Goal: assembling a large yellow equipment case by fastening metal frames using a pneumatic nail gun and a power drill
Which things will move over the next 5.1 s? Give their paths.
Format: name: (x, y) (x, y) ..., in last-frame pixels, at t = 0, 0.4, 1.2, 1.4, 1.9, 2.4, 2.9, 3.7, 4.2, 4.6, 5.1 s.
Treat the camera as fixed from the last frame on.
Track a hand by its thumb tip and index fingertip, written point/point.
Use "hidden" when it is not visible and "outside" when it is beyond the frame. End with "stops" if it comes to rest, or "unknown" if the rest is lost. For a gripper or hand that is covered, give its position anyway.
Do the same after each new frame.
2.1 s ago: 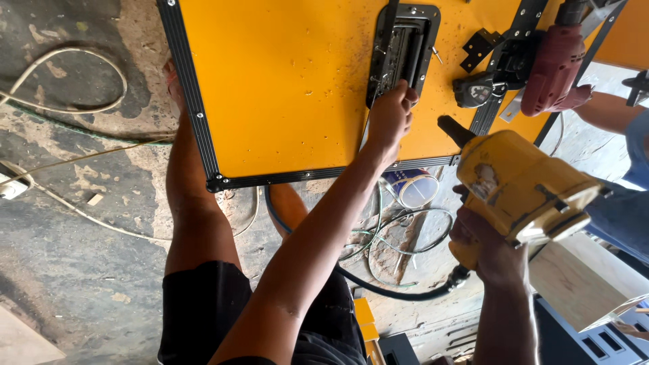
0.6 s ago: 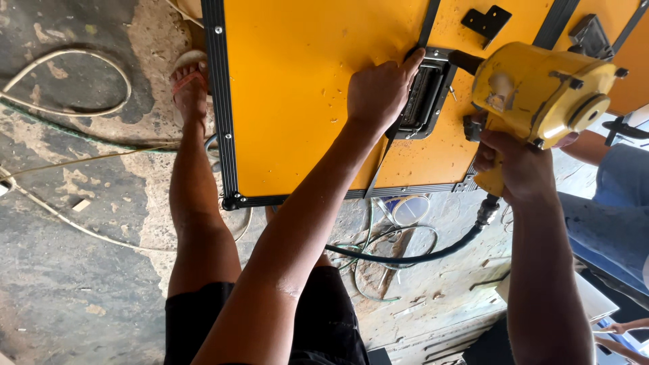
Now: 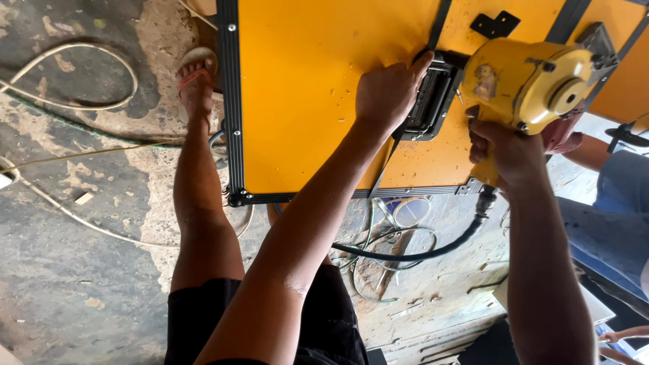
yellow pneumatic rivet gun: (522, 89) (522, 85) (546, 202) (538, 216) (546, 231) (551, 232) (471, 211) (561, 233) (533, 224) (528, 232) (526, 232)
bunch of silver rivets: hidden hidden (416, 125) (428, 125) (441, 144) (439, 143) hidden hidden hidden hidden hidden
left hand: (406, 78)/(429, 55) (415, 75)/(428, 53) (408, 89)/(437, 101) (423, 91)/(449, 101) (438, 108)/(459, 124) (437, 109)/(456, 124) (457, 148)/(466, 171) (449, 92)/(445, 100) (458, 104)/(453, 106) (462, 86)/(460, 87) (457, 95)/(457, 94)
right hand: (475, 128)/(470, 120) (473, 131)/(472, 126) (486, 227)/(488, 198) (478, 238)/(485, 208) (487, 250)/(497, 220) (489, 254)/(482, 228) (504, 261)/(499, 267) (534, 267)/(523, 269) (511, 253)/(498, 252) (508, 259)/(494, 254) (502, 255)/(486, 248)

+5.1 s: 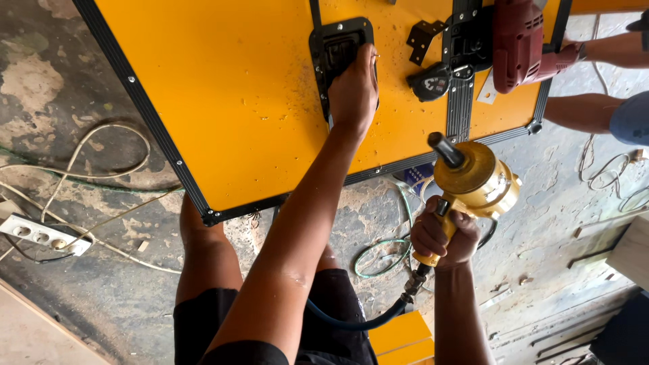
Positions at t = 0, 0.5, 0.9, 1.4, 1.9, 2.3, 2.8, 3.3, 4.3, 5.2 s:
yellow pneumatic rivet gun: (474, 182) (466, 86) (451, 74) (437, 69) (446, 66) (434, 62) (437, 64) (446, 180) (434, 189) (402, 167)
bunch of silver rivets: hidden hidden hidden hidden hidden hidden hidden (369, 119) (356, 121) hidden
left hand: (374, 59)/(374, 58) (371, 57)/(374, 58) (375, 60)/(374, 59) (374, 66)/(374, 54) (374, 60)/(375, 58) (378, 62)/(369, 50) (377, 68)/(368, 60) (359, 92)/(374, 101) (343, 91)/(358, 102) (317, 78)/(311, 108)
right hand: (456, 215)/(432, 211) (425, 127)/(420, 124) (413, 118)/(409, 114) (405, 118)/(403, 111) (412, 118)/(408, 109) (413, 112)/(413, 105) (417, 117)/(415, 117) (406, 212)/(420, 242) (387, 223)/(398, 256) (354, 197)/(366, 229)

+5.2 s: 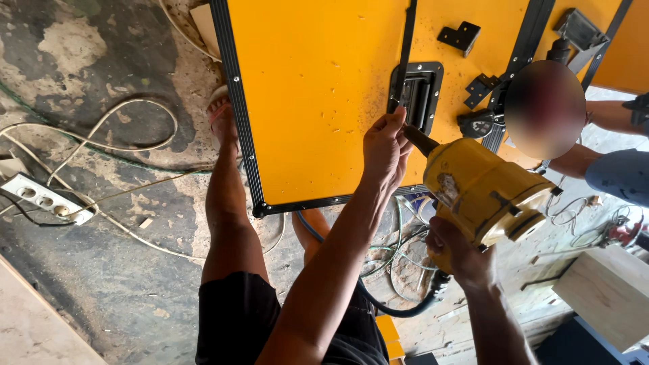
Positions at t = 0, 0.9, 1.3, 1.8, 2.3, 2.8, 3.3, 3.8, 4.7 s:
yellow pneumatic rivet gun: (482, 195) (522, 226) (456, 140) (450, 139) (450, 141) (449, 135) (436, 121) (436, 121) (449, 192)
left hand: (406, 107)/(399, 131) (279, 69)/(283, 99) (372, 106)/(377, 116) (397, 111)/(384, 122) (396, 111)/(384, 120) (400, 108)/(382, 118) (398, 106)/(383, 114) (392, 108)/(383, 113) (367, 115)/(383, 122)
right hand: (434, 211)/(440, 238) (474, 243)/(482, 262) (417, 162)/(422, 184) (416, 165)/(418, 179) (411, 164)/(413, 179) (412, 159)/(416, 175) (403, 156)/(404, 152) (399, 153)/(402, 149) (404, 207)/(413, 222)

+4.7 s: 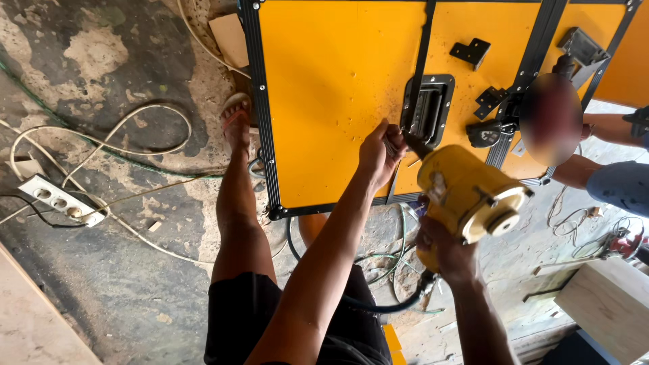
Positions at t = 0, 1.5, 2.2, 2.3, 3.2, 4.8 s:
yellow pneumatic rivet gun: (467, 195) (460, 169) (449, 161) (448, 160) (459, 197) hidden
left hand: (382, 123)/(398, 130) (408, 137)/(389, 140) (408, 139)/(390, 142) (409, 140)/(391, 143) (401, 135)/(393, 146) (303, 138)/(304, 148)
right hand: (423, 209)/(432, 223) (420, 187)/(425, 201) (414, 179)/(418, 186) (415, 181)/(418, 186) (418, 208)/(420, 218) unknown

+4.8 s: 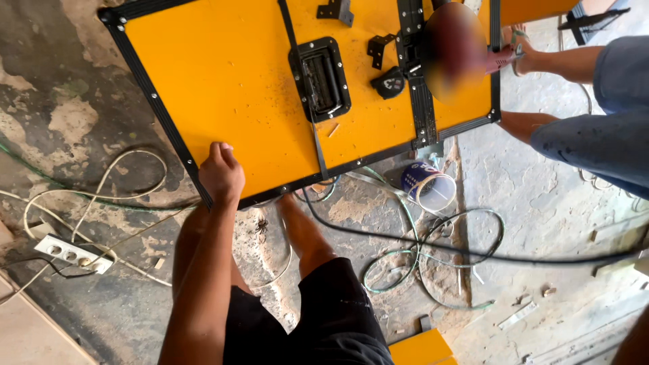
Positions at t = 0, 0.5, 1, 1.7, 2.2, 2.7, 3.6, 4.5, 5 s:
bunch of silver rivets: hidden hidden hidden (309, 222) (328, 133) (346, 45) hidden hidden hidden
left hand: (221, 141)/(229, 150) (239, 145)/(239, 167) (238, 180)/(248, 204) (288, 195)/(302, 204) (374, 228)/(347, 196) (246, 80)/(219, 68) (249, 72)/(224, 52) (254, 83)/(238, 70) (262, 85)/(244, 78)

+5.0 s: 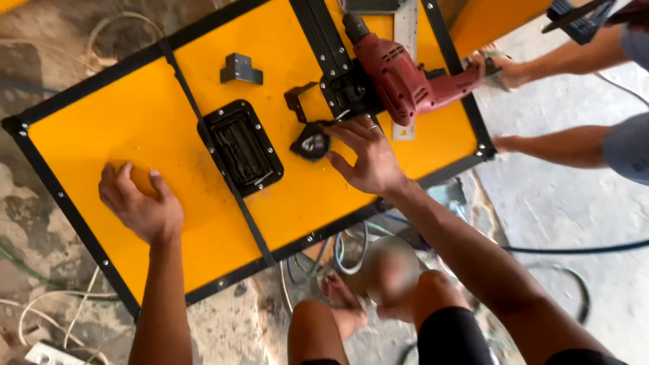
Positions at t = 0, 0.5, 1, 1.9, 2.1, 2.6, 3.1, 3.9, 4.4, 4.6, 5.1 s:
black metal corner bracket: (298, 100) (305, 113) (414, 176) (408, 185) (409, 198) (407, 190) (496, 168) (486, 133) (410, 195) (404, 199) (401, 193)
left hand: (145, 168)/(127, 163) (145, 174)/(130, 174) (134, 161)/(117, 162) (331, 242)/(329, 239) (402, 225)/(410, 217) (403, 219)/(410, 211) (355, 220)/(340, 201) (357, 226)/(338, 200) (375, 226)/(373, 216) (399, 223)/(400, 212) (404, 214)/(397, 206)
right hand: (328, 153)/(326, 124) (316, 111)/(317, 113) (426, 190)/(416, 180) (399, 209)/(428, 197) (397, 215)/(423, 202) (411, 202)/(415, 195) (496, 177)/(492, 187) (483, 146)/(485, 158) (403, 212)/(420, 200) (417, 222)/(412, 207) (414, 202)/(413, 198)

